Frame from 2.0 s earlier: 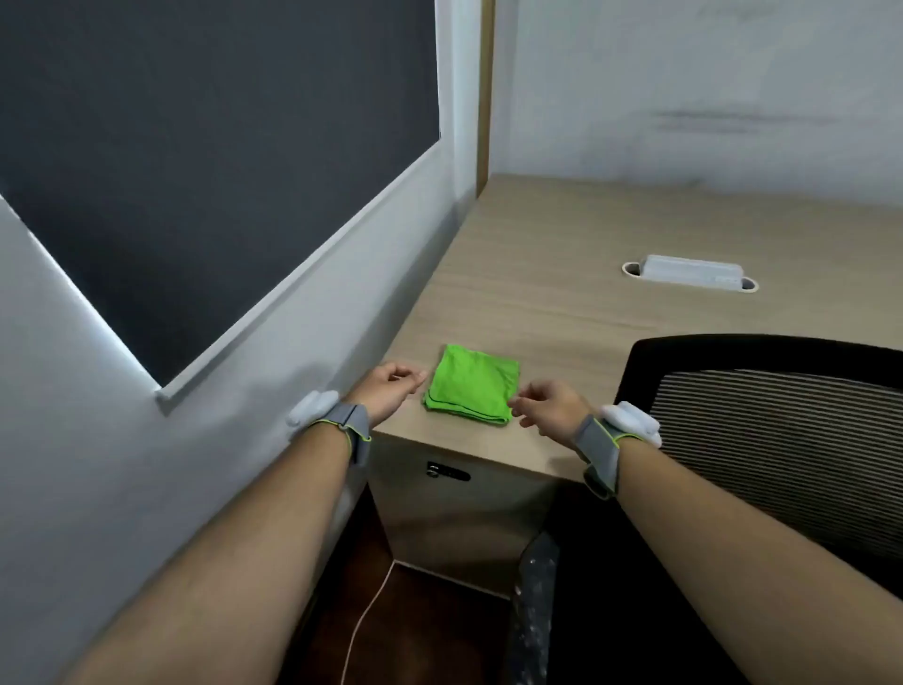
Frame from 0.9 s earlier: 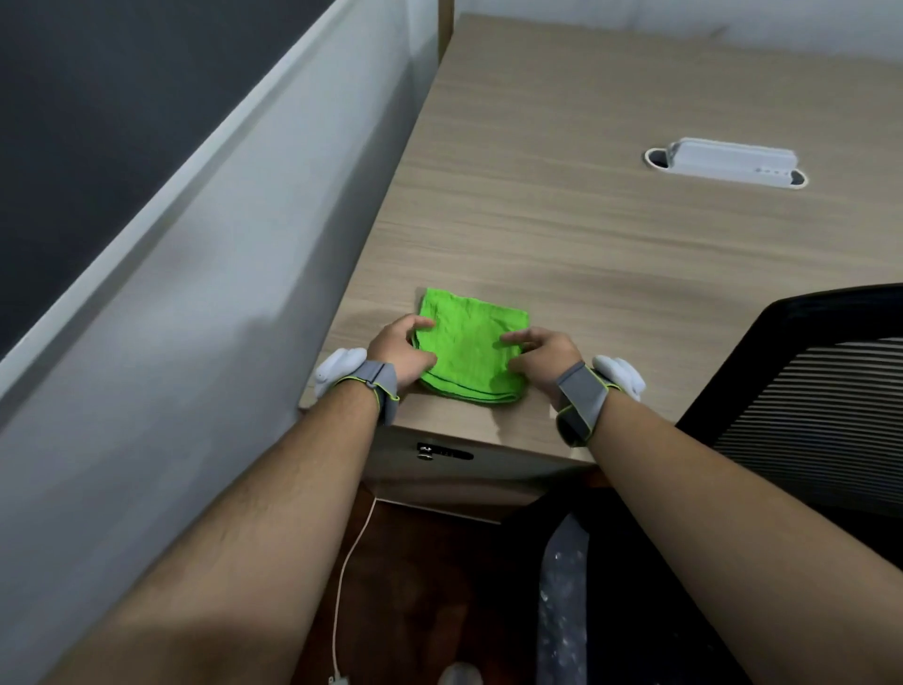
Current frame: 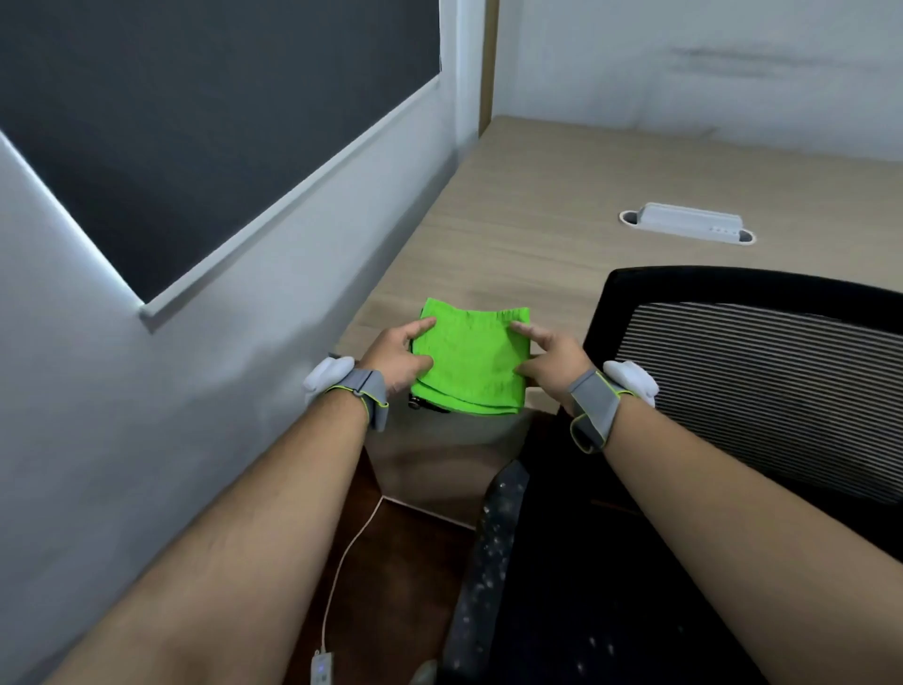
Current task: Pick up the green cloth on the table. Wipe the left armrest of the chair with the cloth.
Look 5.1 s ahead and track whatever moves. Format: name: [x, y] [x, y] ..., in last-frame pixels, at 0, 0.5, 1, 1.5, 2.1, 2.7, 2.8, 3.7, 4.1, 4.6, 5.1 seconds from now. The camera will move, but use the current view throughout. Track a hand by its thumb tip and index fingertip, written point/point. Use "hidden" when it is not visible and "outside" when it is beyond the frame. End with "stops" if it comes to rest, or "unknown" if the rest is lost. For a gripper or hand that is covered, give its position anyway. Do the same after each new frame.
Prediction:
green cloth: [471, 359] [500, 440] [489, 492] [495, 528] [491, 542] [496, 519] [499, 505] [490, 519] [500, 506] [507, 490] [504, 494]
left hand: [424, 363]/[430, 321] [442, 451]/[447, 392] [434, 497]/[449, 445] [451, 544]/[454, 489] [463, 561]/[461, 519] [462, 548]/[484, 526] [460, 536]/[484, 516] [452, 495]/[472, 492] [456, 508]/[477, 513] [472, 497]/[487, 500] [462, 489]/[469, 502]
right hand: [520, 372]/[509, 328] [560, 457]/[545, 399] [546, 511]/[534, 461] [543, 541]/[527, 498] [526, 536]/[514, 502] [479, 542]/[467, 498] [481, 528]/[473, 485] [469, 544]/[462, 504] [459, 544]/[484, 486] [462, 507]/[487, 454] [463, 528]/[470, 482]

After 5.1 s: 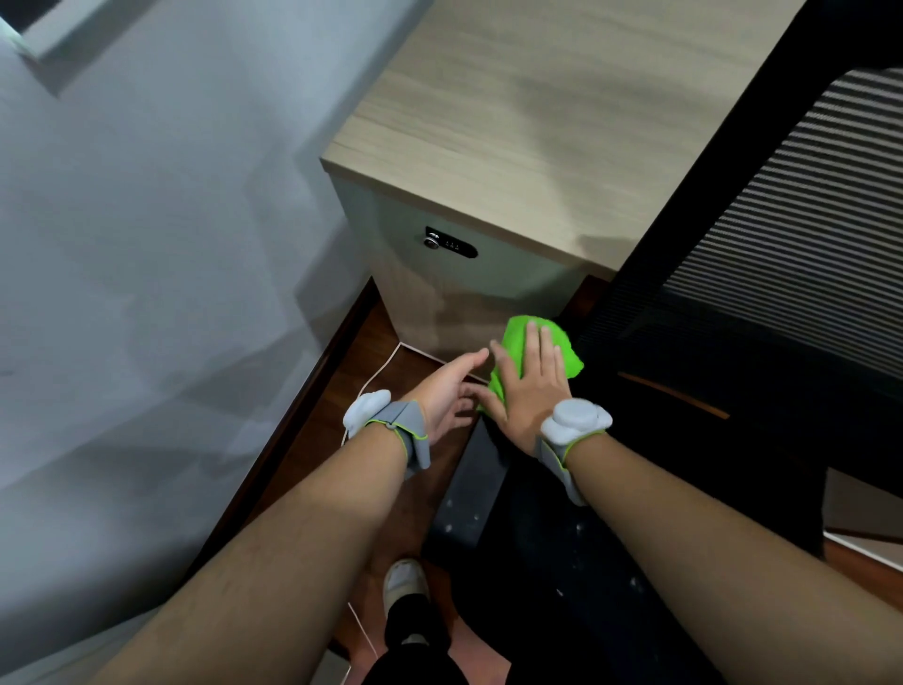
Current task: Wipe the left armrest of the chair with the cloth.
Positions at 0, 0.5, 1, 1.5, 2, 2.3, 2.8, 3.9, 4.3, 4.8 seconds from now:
green cloth: [532, 363] [524, 361] [500, 417] [462, 498] [485, 443] [472, 487] [476, 475] [475, 465] [517, 377] [524, 361]
left hand: [481, 352]/[488, 366] [473, 334]/[489, 355] [448, 393]/[467, 434] [422, 434]/[458, 479] [428, 416]/[474, 455] [422, 432]/[457, 471] [432, 407]/[469, 444] [436, 406]/[481, 472] [456, 383]/[499, 436] [466, 379]/[511, 434]
right hand: [478, 394]/[492, 345] [484, 368]/[488, 341] [466, 441]/[458, 417] [419, 542]/[428, 520] [453, 468]/[460, 452] [440, 533]/[437, 496] [459, 500]/[439, 467] [451, 508]/[439, 465] [495, 392]/[489, 351] [501, 365]/[498, 334]

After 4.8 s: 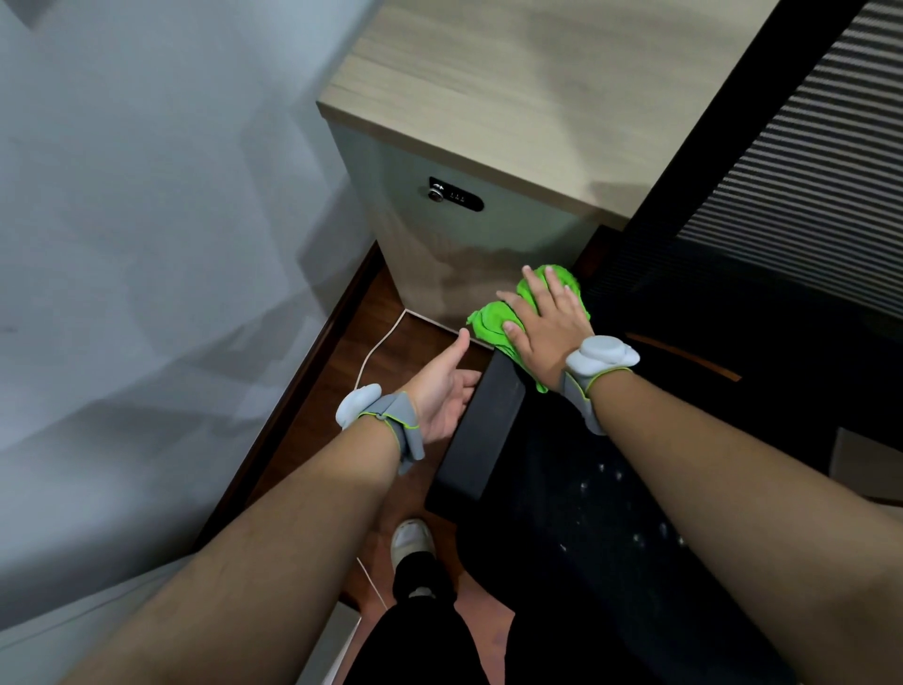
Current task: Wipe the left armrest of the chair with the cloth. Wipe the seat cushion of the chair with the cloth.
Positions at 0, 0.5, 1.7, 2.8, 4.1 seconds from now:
green cloth: [532, 318] [492, 400] [458, 469] [695, 482] [717, 508]
left hand: [472, 334]/[518, 390] [445, 367]/[500, 414] [428, 467]/[440, 439] [673, 462]/[657, 446] [681, 560]/[680, 538]
right hand: [508, 321]/[505, 290] [464, 433]/[456, 395] [436, 419]/[417, 382] [756, 488]/[752, 472] [732, 563]/[720, 551]

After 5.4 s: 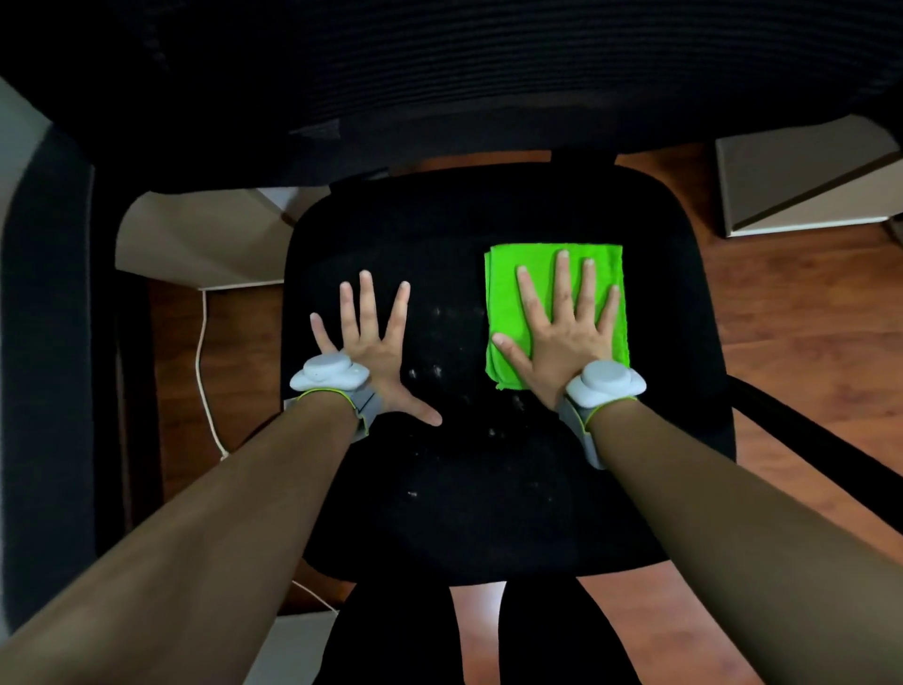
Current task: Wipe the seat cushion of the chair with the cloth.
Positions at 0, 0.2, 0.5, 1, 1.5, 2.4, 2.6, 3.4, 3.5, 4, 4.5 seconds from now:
green cloth: [556, 314] [556, 354] [550, 331] [540, 326] [538, 336] [538, 347] [559, 314] [586, 319] [588, 335] [588, 281] [521, 307]
right hand: [498, 332]/[528, 268] [500, 385]/[533, 319] [498, 347]/[530, 282] [491, 342]/[522, 278] [485, 355]/[515, 290] [489, 350]/[514, 286] [512, 346]/[543, 282] [535, 333]/[572, 273] [540, 347]/[578, 287] [527, 311]/[564, 255] [475, 325]/[498, 267]

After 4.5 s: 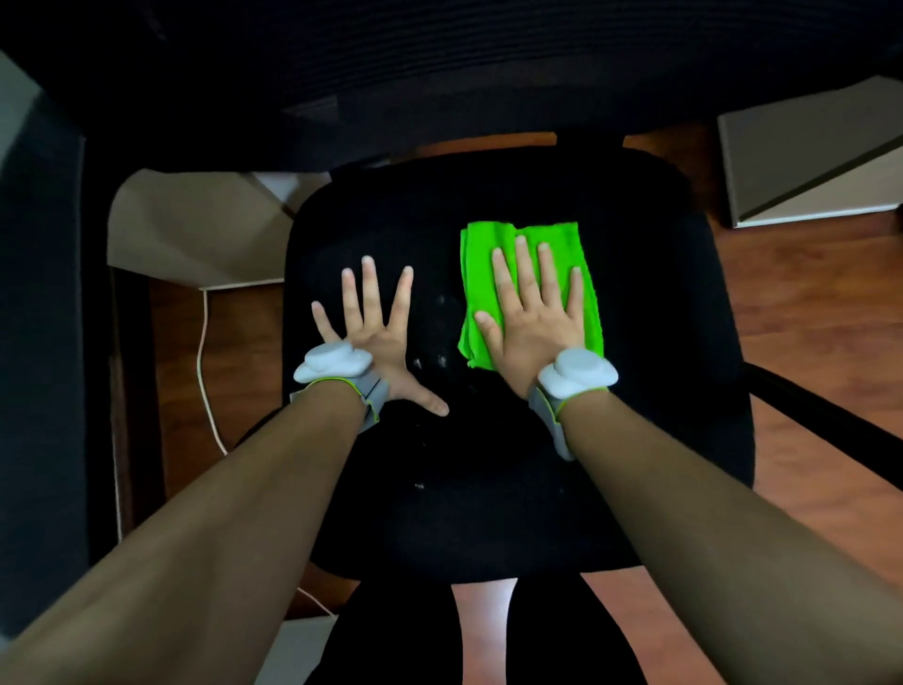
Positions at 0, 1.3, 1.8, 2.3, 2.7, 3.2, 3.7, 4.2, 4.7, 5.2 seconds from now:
green cloth: [529, 294] [590, 361] [649, 371] [649, 381] [590, 347] [606, 384] [650, 393] [646, 389] [566, 462] [561, 467]
left hand: [453, 417]/[405, 265] [458, 412]/[405, 266] [459, 412]/[403, 266] [458, 420]/[406, 267] [457, 416]/[404, 269] [459, 414]/[402, 270] [456, 419]/[403, 266] [477, 477]/[412, 342] [480, 504]/[418, 358] [482, 507]/[418, 356]
right hand: [482, 313]/[505, 254] [543, 369]/[571, 309] [604, 376]/[642, 321] [597, 389]/[625, 331] [542, 344]/[570, 284] [557, 397]/[583, 333] [596, 402]/[626, 339] [595, 398]/[623, 336] [511, 489]/[533, 419] [510, 479]/[538, 414]

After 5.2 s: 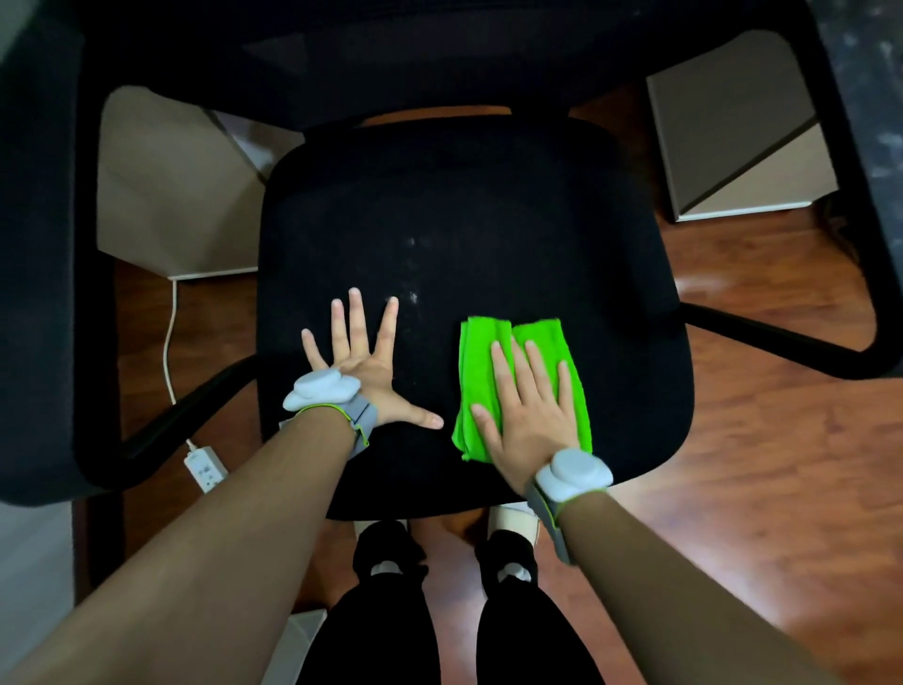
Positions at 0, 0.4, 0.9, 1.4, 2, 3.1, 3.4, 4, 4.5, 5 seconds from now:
green cloth: [522, 388] [525, 395] [509, 418] [506, 386] [536, 373] [529, 272] [509, 275] [491, 413] [501, 426] [571, 346]
right hand: [475, 402]/[499, 343] [476, 407]/[505, 348] [461, 428]/[480, 366] [458, 399]/[478, 337] [488, 385]/[515, 326] [486, 278]/[515, 225] [465, 290]/[487, 233] [453, 435]/[459, 376] [463, 429]/[468, 371] [535, 355]/[550, 306]

